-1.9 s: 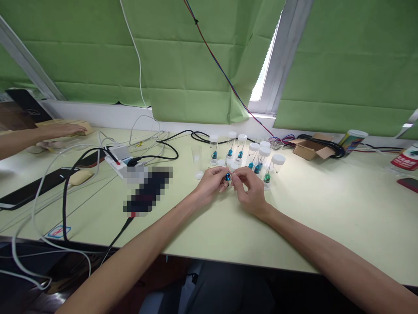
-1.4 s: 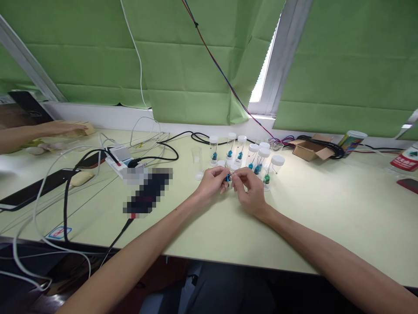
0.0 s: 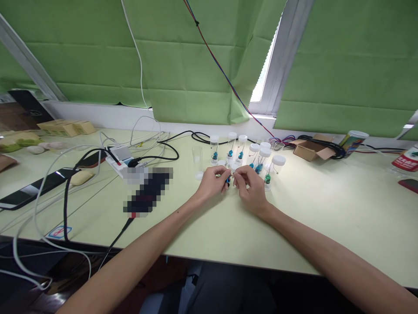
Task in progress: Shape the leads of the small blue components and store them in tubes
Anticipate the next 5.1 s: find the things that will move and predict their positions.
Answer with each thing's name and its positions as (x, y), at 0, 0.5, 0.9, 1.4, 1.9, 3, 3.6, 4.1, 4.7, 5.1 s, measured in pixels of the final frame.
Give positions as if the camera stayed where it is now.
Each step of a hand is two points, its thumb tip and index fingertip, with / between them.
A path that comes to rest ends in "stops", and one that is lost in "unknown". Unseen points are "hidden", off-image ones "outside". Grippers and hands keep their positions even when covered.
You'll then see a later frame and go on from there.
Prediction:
small blue component with wire leads: (228, 181) (230, 177) (232, 171) (231, 169) (232, 169) (232, 170) stops
left hand: (234, 170)/(231, 180) (235, 169)/(234, 178) (237, 173)/(236, 173) (235, 172)/(234, 171) (238, 173)/(235, 173) (239, 173)/(237, 172) (237, 171)/(235, 174) stops
right hand: (238, 174)/(236, 179) (240, 170)/(240, 175) (243, 169)/(243, 172) (245, 167)/(244, 172) (248, 166)/(245, 172) (248, 164)/(246, 172) (246, 166)/(246, 174) stops

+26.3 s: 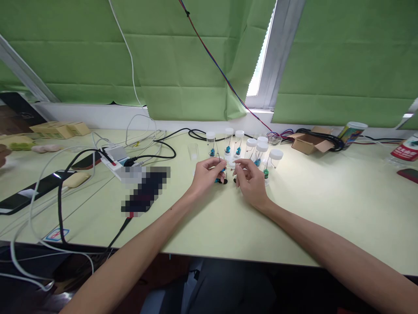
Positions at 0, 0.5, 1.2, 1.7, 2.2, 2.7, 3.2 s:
right hand: (237, 166)/(236, 165) (237, 166)/(235, 167) (238, 164)/(236, 170) (238, 164)/(237, 173) (238, 165)/(236, 170) stops

